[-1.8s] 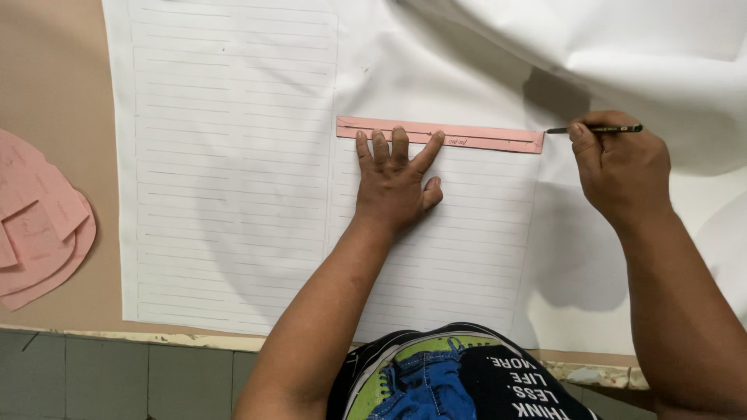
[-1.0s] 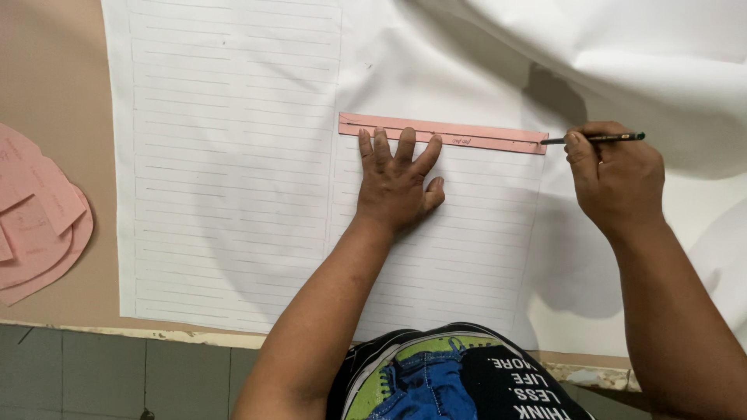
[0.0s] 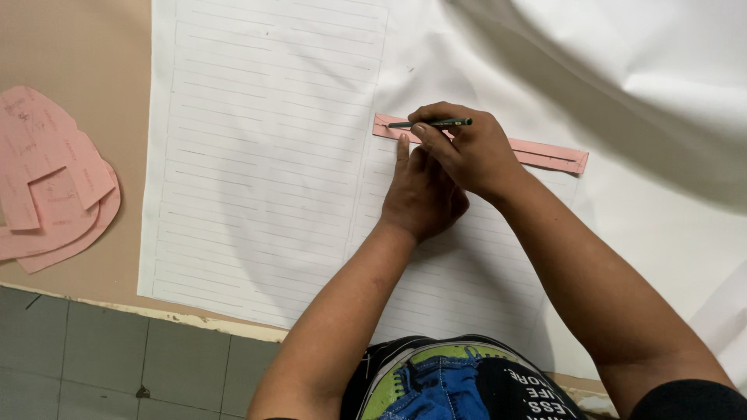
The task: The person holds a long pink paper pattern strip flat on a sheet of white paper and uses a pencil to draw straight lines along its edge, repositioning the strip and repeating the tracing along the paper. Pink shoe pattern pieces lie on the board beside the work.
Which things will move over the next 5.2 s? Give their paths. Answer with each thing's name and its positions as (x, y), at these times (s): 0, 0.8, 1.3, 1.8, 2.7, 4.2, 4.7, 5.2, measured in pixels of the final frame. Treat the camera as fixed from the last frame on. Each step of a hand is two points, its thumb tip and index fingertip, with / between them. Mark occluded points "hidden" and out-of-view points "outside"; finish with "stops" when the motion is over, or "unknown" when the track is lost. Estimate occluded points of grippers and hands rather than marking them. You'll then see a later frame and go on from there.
long pink pattern strip: (483, 145) (477, 145) (474, 168) (474, 168) (474, 168) outside outside outside
dark pencil: (431, 124) (652, 194) outside outside outside outside outside outside
large white sheet: (459, 175) (459, 175) (459, 175) outside outside hidden hidden hidden
left hand: (460, 176)/(459, 129) (489, 197)/(500, 152) (511, 348)/(523, 302) outside outside outside outside outside
right hand: (375, 101)/(377, 90) (619, 179)/(605, 172) outside outside outside outside outside outside

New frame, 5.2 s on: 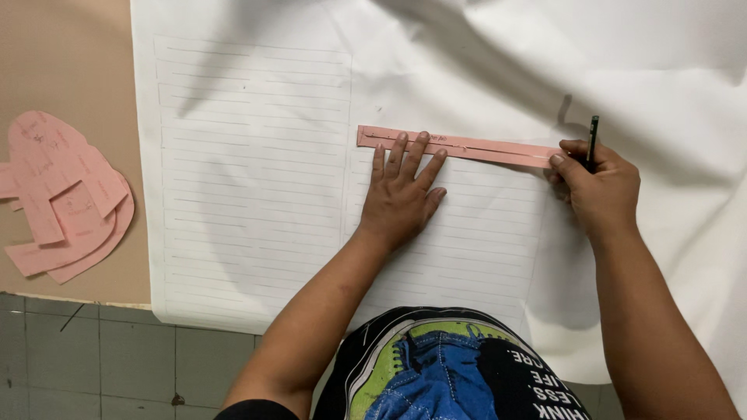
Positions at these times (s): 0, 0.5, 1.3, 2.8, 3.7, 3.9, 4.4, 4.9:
dark pencil: (592, 147) (577, 151) (574, 155) (576, 124) (374, 115) (421, 138) (611, 166) (612, 175)
right hand: (557, 156)/(559, 148) (551, 155)/(555, 147) (550, 165)/(557, 159) (550, 129)/(540, 135) (359, 124)/(366, 124) (407, 143)/(409, 137) (587, 164)/(593, 159) (584, 172)/(589, 169)

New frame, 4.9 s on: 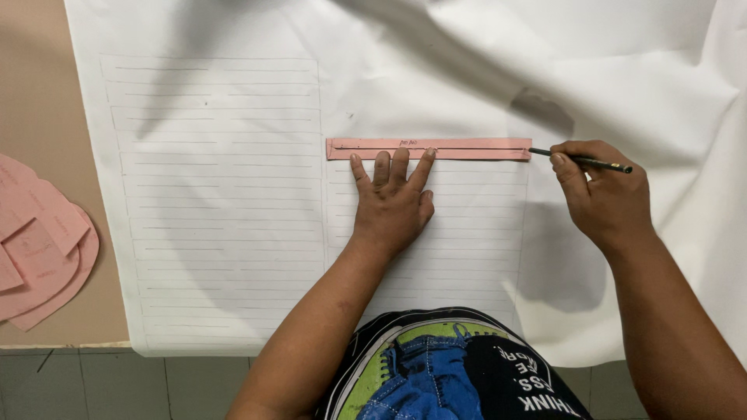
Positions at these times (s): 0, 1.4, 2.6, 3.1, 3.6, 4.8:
long pink pattern strip: (428, 148) (434, 148) (435, 130) stops
dark pencil: (581, 160) (419, 152) (552, 129) stops
left hand: (427, 195)/(427, 150) (430, 198)/(426, 156) (431, 186)/(421, 137) (430, 187)/(414, 134) stops
right hand: (554, 159)/(559, 155) (404, 158)/(408, 153) (525, 146)/(536, 129) (527, 140)/(538, 123) stops

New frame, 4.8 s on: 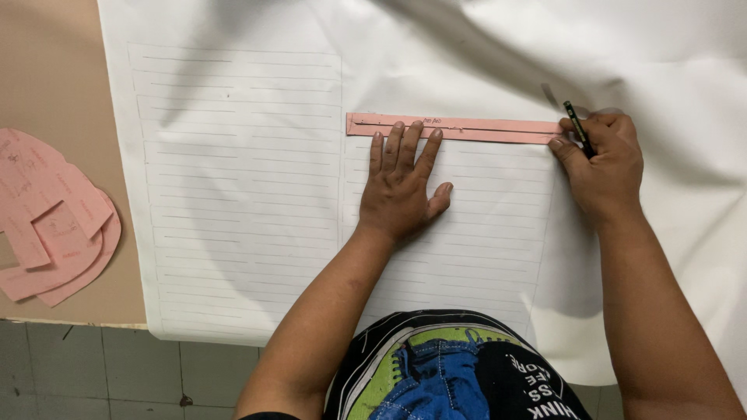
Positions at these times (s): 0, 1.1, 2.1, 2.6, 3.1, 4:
long pink pattern strip: (453, 128) (457, 126) (478, 130) (459, 130) stops
dark pencil: (579, 131) (544, 90) (385, 106) (603, 131) (614, 149) (493, 116)
left hand: (446, 185)/(436, 132) (453, 183)/(451, 130) (456, 189)/(444, 134) (457, 188)/(468, 133) (454, 188)/(465, 134) (457, 185)/(462, 136)
right hand: (553, 143)/(564, 127) (514, 96)/(511, 95) (370, 115)/(373, 108) (576, 130)/(582, 127) (590, 148)/(594, 149) (468, 123)/(474, 121)

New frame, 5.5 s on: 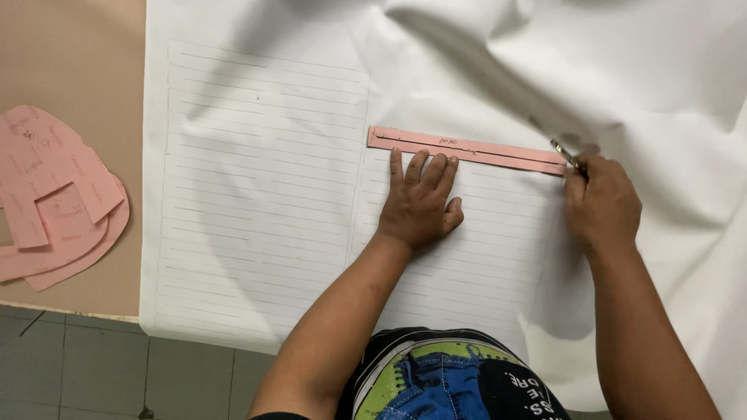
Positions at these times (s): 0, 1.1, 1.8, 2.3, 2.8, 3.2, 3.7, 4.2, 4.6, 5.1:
long pink pattern strip: (469, 150) (471, 143) (471, 143) (471, 143) (471, 143) (471, 143) (473, 143) (474, 146) (474, 127) (487, 108)
dark pencil: (570, 159) (579, 175) (579, 177) (463, 232) (465, 231) (470, 227) (586, 134) (629, 40) (565, 133) (601, 125)
large white sheet: (451, 189) (448, 192) (452, 183) (452, 183) (454, 183) (455, 180) (456, 178) (456, 176) (457, 161) (457, 161)
left hand: (458, 201)/(452, 157) (334, 250)/(315, 215) (334, 251)/(315, 215) (336, 256)/(318, 221) (336, 257)/(318, 223) (336, 255)/(317, 221) (377, 239)/(362, 204) (458, 202)/(449, 156) (464, 181)/(455, 134) (470, 206)/(470, 168)
right hand: (576, 171)/(581, 165) (571, 178)/(583, 173) (575, 182)/(580, 180) (445, 234)/(441, 215) (444, 234)/(440, 216) (455, 225)/(453, 209) (571, 137)/(587, 125) (608, 38)/outside (543, 154)/(566, 124) (569, 141)/(569, 143)

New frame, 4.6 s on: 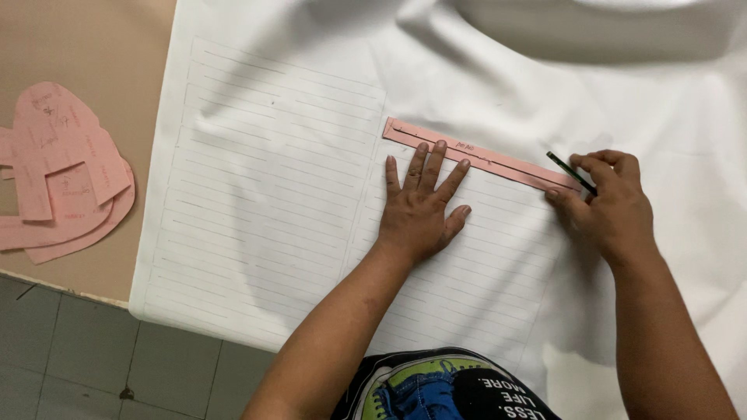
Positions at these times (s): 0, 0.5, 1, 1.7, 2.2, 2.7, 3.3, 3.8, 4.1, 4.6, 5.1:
long pink pattern strip: (482, 159) (497, 142) (481, 157) (479, 155) (479, 156) (482, 156) (481, 157) (480, 155) stops
dark pencil: (574, 175) (611, 172) (595, 168) (600, 156) (592, 164) (595, 166) (603, 168) (604, 143) (465, 103) (399, 85) (541, 145)
left hand: (466, 211)/(463, 163) (470, 237)/(474, 199) (470, 213)/(471, 162) (469, 210)/(458, 153) (469, 210)/(462, 154) (469, 209)/(462, 153) (471, 211)/(474, 158) (472, 210)/(482, 159) (475, 209)/(478, 159) (477, 208)/(474, 167) (477, 207)/(483, 154)
right hand: (549, 193)/(576, 166) (577, 184)/(577, 186) (570, 176)/(569, 175) (573, 174)/(583, 168) (564, 192)/(576, 178) (565, 191)/(581, 181) (578, 189)/(587, 172) (587, 150)/(582, 151) (442, 119)/(442, 112) (383, 102)/(393, 102) (516, 149)/(521, 143)

